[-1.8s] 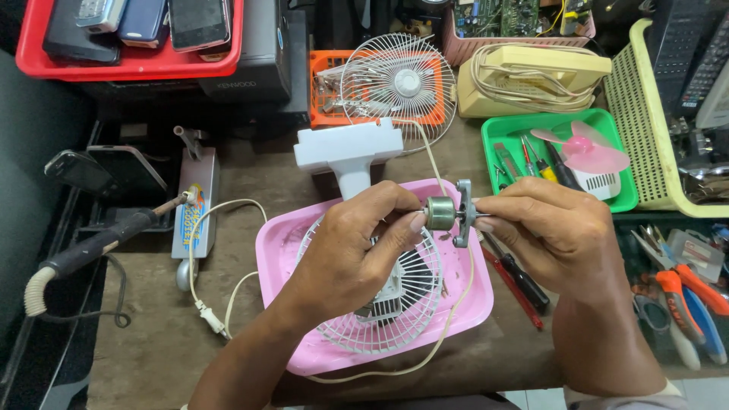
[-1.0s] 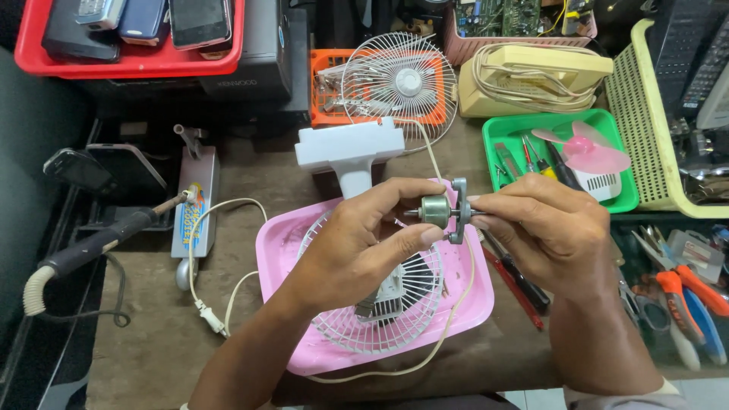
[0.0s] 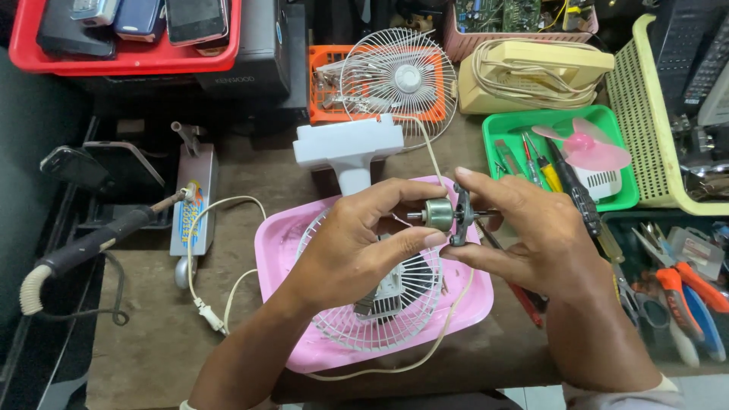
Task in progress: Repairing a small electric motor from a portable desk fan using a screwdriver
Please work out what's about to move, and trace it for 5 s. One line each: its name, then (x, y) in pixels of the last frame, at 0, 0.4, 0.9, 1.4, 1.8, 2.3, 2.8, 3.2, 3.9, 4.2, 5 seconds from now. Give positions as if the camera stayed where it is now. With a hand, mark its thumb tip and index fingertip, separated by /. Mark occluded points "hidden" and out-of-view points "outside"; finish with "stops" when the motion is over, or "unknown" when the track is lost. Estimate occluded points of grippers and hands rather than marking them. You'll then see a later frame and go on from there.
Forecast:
motor rotor with metal bearing bracket: (447, 214) (446, 213) (441, 207) (457, 197) (453, 200) (453, 204) (453, 206) stops
left hand: (438, 235)/(447, 193) (433, 236)/(451, 195) (429, 229)/(443, 188) (421, 211)/(426, 195) (421, 208)/(427, 194) (421, 211)/(431, 199) (424, 213)/(431, 203) (426, 216)/(433, 203) (427, 217)/(435, 206) (424, 219)/(433, 205) (430, 216)/(434, 208)
right hand: (448, 256)/(462, 173) (448, 254)/(461, 168) (471, 236)/(478, 179) (487, 200)/(488, 189) (480, 205)/(480, 194) (481, 210)/(480, 197) (478, 213)/(479, 201) (480, 214)/(478, 202) (477, 216)/(476, 202) (481, 217)/(473, 194) (473, 227)/(476, 200)

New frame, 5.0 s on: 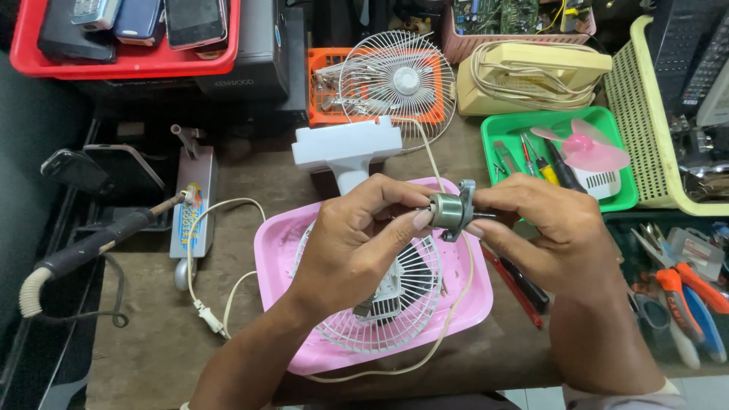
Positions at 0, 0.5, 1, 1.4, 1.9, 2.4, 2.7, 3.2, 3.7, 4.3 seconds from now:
left hand: (428, 217)/(432, 209) (423, 212)/(422, 208) (423, 209)/(418, 211) (419, 208)/(417, 212) (428, 213)/(422, 216) stops
right hand: (471, 228)/(474, 201) (466, 227)/(470, 200) (465, 226)/(469, 198) (457, 242)/(476, 171) (448, 256)/(467, 171) (453, 254)/(473, 173) (455, 256)/(473, 173) (459, 252)/(476, 172) stops

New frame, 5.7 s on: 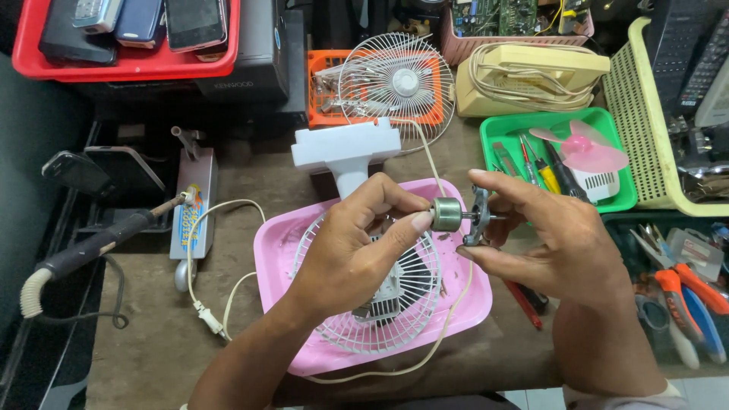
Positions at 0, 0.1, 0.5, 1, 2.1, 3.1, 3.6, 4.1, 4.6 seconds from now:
motor rotor with metal bearing bracket: (458, 215) (457, 215) (442, 208) (453, 206) (451, 209) stops
left hand: (425, 219)/(422, 219) (428, 224)/(420, 213) (432, 226)/(435, 190) (430, 223)/(432, 183) (419, 216)/(422, 214) (420, 217)/(422, 213) (422, 216)/(421, 216) stops
right hand: (464, 255)/(479, 176) (463, 253)/(478, 174) (473, 274)/(494, 155) (491, 206)/(492, 188) (483, 214)/(483, 195) (481, 220)/(478, 195) stops

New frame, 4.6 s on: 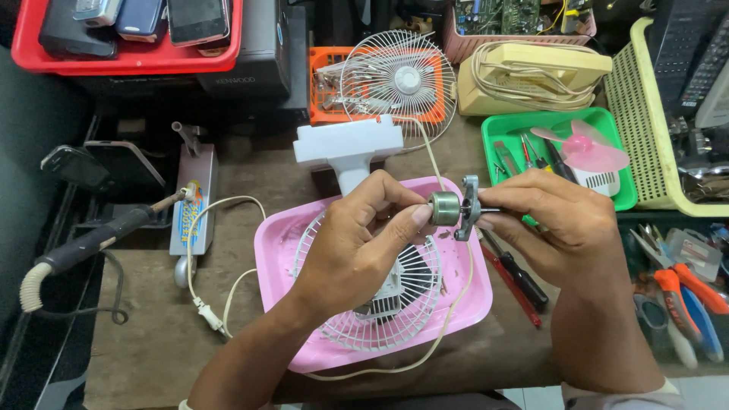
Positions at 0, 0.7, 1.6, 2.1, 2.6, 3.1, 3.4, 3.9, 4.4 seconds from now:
right hand: (480, 220)/(481, 196) (478, 221)/(480, 195) (466, 265)/(485, 177) (454, 257)/(471, 176) (457, 256)/(474, 176) (460, 252)/(476, 174) stops

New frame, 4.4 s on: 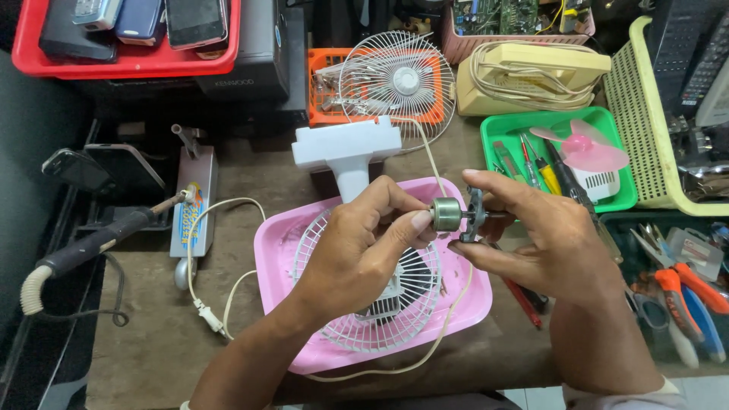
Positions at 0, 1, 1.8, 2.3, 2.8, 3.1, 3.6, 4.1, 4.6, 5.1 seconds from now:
left hand: (423, 215)/(424, 223) (418, 213)/(417, 220) (420, 215)/(421, 223) (422, 216)/(420, 225) (422, 216)/(424, 222) (442, 234)/(436, 174) (443, 232)/(447, 205) (444, 234)/(444, 212) stops
right hand: (457, 250)/(471, 175) (480, 225)/(484, 201) (476, 223)/(482, 202) (471, 225)/(477, 204) (472, 225)/(477, 203) (470, 223)/(471, 203) (447, 261)/(458, 184) (456, 260)/(464, 186) (456, 256)/(461, 184) (458, 253)/(463, 184)

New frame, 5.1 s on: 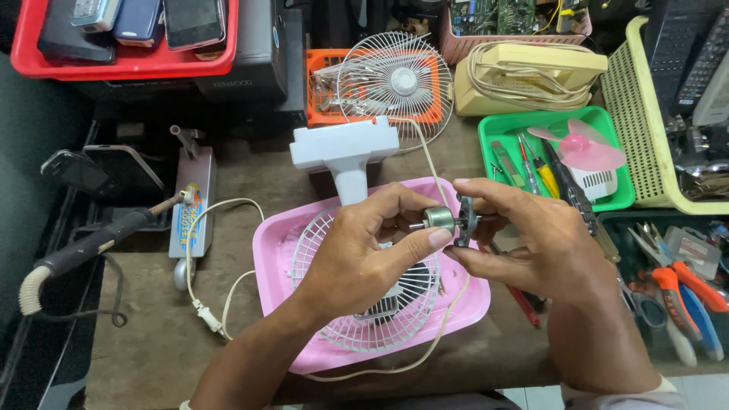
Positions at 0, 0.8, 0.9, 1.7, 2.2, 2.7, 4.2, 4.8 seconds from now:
motor rotor with metal bearing bracket: (449, 221) (444, 211) (446, 209) (461, 208) (461, 210) (458, 210) (441, 202) (446, 205)
left hand: (444, 236)/(443, 217) (437, 233)/(440, 192) (440, 238)/(435, 182) (432, 229)/(421, 239) (430, 227)/(421, 239) (426, 221)/(424, 235) (434, 228)/(434, 172) (430, 222)/(436, 191)
right hand: (456, 252)/(461, 184) (479, 209)/(469, 197) (482, 204)/(477, 190) (500, 201)/(495, 186) (482, 228)/(492, 193) (479, 224)/(494, 204) (457, 215)/(452, 182) (460, 216)/(465, 186)

